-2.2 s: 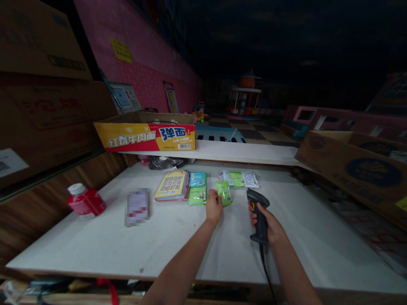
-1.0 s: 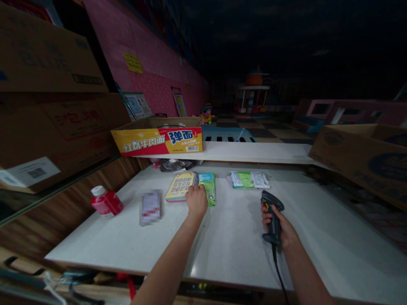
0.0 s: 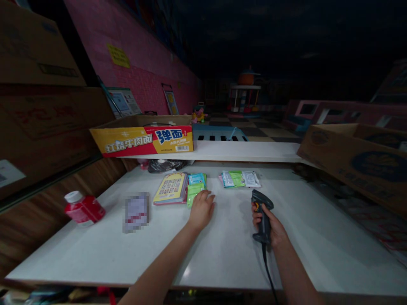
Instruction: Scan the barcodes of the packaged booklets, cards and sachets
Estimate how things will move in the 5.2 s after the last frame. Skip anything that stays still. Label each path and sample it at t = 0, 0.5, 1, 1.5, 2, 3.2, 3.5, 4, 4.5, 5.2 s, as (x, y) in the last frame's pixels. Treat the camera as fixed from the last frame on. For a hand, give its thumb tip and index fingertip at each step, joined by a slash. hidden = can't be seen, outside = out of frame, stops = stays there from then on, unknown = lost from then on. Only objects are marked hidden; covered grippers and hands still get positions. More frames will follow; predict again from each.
black handheld barcode scanner: (264, 213) (262, 212) (263, 213) (261, 214) (262, 224) (264, 215) stops
white sachet: (227, 179) (227, 176) (224, 180) (227, 190) (228, 192) (228, 192) (221, 190) (190, 176) (190, 181) (192, 181)
left hand: (213, 203)/(216, 197) (231, 180)/(223, 177) (223, 184)/(222, 185) (223, 192)/(223, 192) (223, 193)/(224, 193) (222, 193)/(223, 195) (216, 193)/(216, 194) (185, 179)/(186, 180) (168, 182)/(163, 181) (191, 190)/(191, 181)
right hand: (259, 205)/(256, 202) (258, 202)/(255, 201) (258, 203)/(255, 201) (257, 206)/(254, 204) (252, 232)/(255, 225) (262, 208)/(258, 204) stops

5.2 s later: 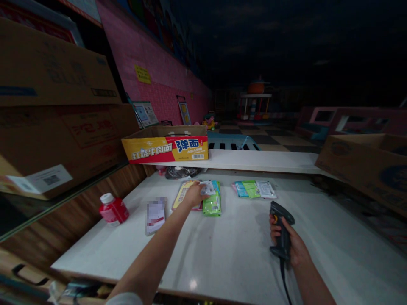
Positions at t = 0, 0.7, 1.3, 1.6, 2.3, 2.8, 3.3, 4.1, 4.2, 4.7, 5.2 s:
black handheld barcode scanner: (282, 227) (282, 225) (281, 224) (281, 224) (283, 225) (276, 229) (274, 239) (282, 224) stops
green sachet: (251, 189) (251, 189) (251, 189) (252, 185) (239, 197) (241, 196) (240, 195) (236, 196) (234, 196) (216, 195) (213, 200)
left hand: (207, 196)/(207, 188) (205, 191)/(205, 185) (251, 198)/(252, 191) (249, 192)/(248, 193) (239, 202)/(236, 207) (238, 203)/(235, 203) (237, 203)/(235, 202) (235, 201)/(232, 202) (234, 200)/(230, 201) (213, 199)/(211, 198) (207, 202)/(205, 202)
right hand: (278, 218)/(273, 215) (278, 216)/(273, 213) (279, 214)/(274, 211) (279, 214)/(274, 212) (279, 215)/(275, 213) (269, 217)/(268, 222) (264, 227)/(266, 229) (279, 215)/(275, 215) stops

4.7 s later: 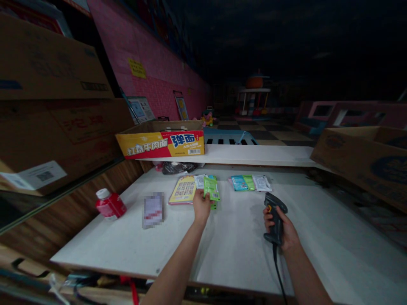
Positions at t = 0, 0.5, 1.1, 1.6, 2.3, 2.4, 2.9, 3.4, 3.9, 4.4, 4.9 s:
black handheld barcode scanner: (276, 216) (276, 216) (276, 216) (276, 214) (276, 214) (275, 215) (268, 223) (271, 229) (276, 214) stops
green sachet: (211, 189) (209, 194) (205, 190) (206, 195) stops
blue sachet: (238, 182) (238, 182) (238, 182) (238, 182) (238, 184) (239, 189) (235, 190) (236, 190) (237, 191) (208, 174) (190, 181)
left hand: (209, 193)/(207, 192) (203, 196)/(201, 196) (215, 207)/(220, 203) (232, 190)/(232, 188) (236, 189)/(236, 190) (235, 194)/(235, 196) (233, 197)/(232, 198) (233, 197)/(232, 199) (234, 199)/(233, 200) (204, 182)/(204, 182) (183, 183)/(183, 183)
right hand: (272, 207)/(269, 208) (273, 208)/(271, 207) (273, 207)/(270, 207) (273, 205)/(270, 206) (273, 204)/(270, 205) (273, 204)/(270, 205) (260, 212)/(260, 216) (258, 219)/(263, 224) (273, 203)/(268, 204) (274, 206)/(270, 206) (274, 207)/(270, 206)

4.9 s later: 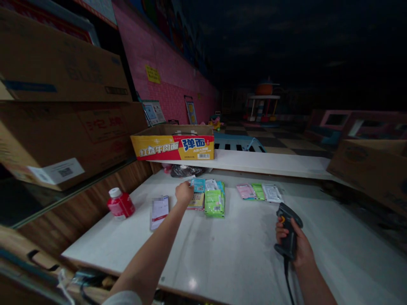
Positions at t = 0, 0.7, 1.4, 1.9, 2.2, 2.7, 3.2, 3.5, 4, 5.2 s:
black handheld barcode scanner: (289, 229) (287, 225) (287, 225) (283, 228) (277, 239) (280, 239) (290, 228) (291, 230) (292, 231) (288, 226)
pink sachet: (245, 191) (245, 191) (246, 189) (244, 199) (243, 197) (244, 197) (249, 201) (236, 192) (198, 197) (199, 196)
left hand: (191, 186)/(190, 186) (241, 192)/(241, 192) (242, 196)/(239, 190) (239, 204)/(237, 200) (238, 204)/(236, 201) (239, 204)/(237, 201) (243, 206)/(242, 205) (227, 197)/(225, 197) (188, 198)/(187, 196) (245, 194)/(240, 189)
right hand: (286, 220)/(281, 218) (285, 215)/(281, 216) (284, 213)/(280, 215) (277, 215)/(274, 219) (265, 226)/(268, 229) (268, 224)/(269, 228) (289, 220)/(283, 221) (289, 222)/(283, 221) (290, 223)/(284, 221) (287, 215)/(282, 216)

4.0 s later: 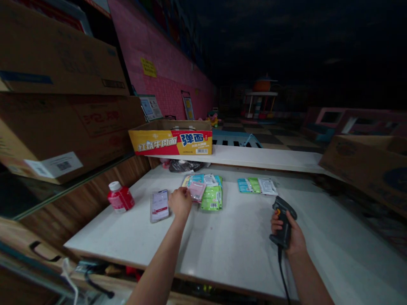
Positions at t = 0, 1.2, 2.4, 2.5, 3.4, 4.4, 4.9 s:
black handheld barcode scanner: (284, 220) (281, 216) (271, 224) (273, 225) (286, 218) stops
blue sachet: (244, 186) (244, 186) (240, 187) (240, 186) (242, 188) (201, 180) (200, 179)
left hand: (187, 191)/(186, 189) (242, 188)/(237, 183) (235, 193)/(234, 194) (235, 193)/(235, 194) (238, 194)/(238, 196) (193, 180)/(192, 180) (235, 188)/(236, 186)
right hand: (283, 213)/(278, 212) (280, 206)/(276, 207) (262, 214)/(264, 214) (262, 213)/(264, 215) (285, 209)/(280, 210) stops

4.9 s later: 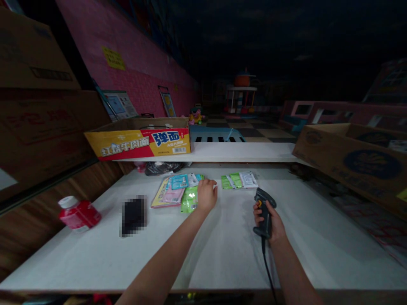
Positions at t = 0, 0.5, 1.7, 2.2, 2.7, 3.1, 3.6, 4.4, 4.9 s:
black handheld barcode scanner: (265, 210) (264, 210) (257, 218) (259, 228) (262, 209) (263, 212) (263, 211) (263, 209) (265, 207)
white sachet: (248, 180) (248, 180) (228, 197) (229, 197) (228, 197) (220, 191) (190, 185) stops
left hand: (215, 187)/(217, 185) (245, 182)/(242, 183) (217, 195)/(218, 197) (217, 196)/(219, 198) (217, 196)/(218, 197) (207, 190)/(209, 190) (178, 184)/(178, 185) (203, 172)/(199, 169) (251, 179)/(241, 175)
right hand: (263, 201)/(259, 202) (263, 199)/(258, 201) (248, 210)/(250, 214) (249, 230)/(255, 230) (260, 200)/(256, 205) (263, 203)/(257, 204) (262, 205)/(259, 205) (263, 201)/(258, 203) (267, 200)/(262, 202)

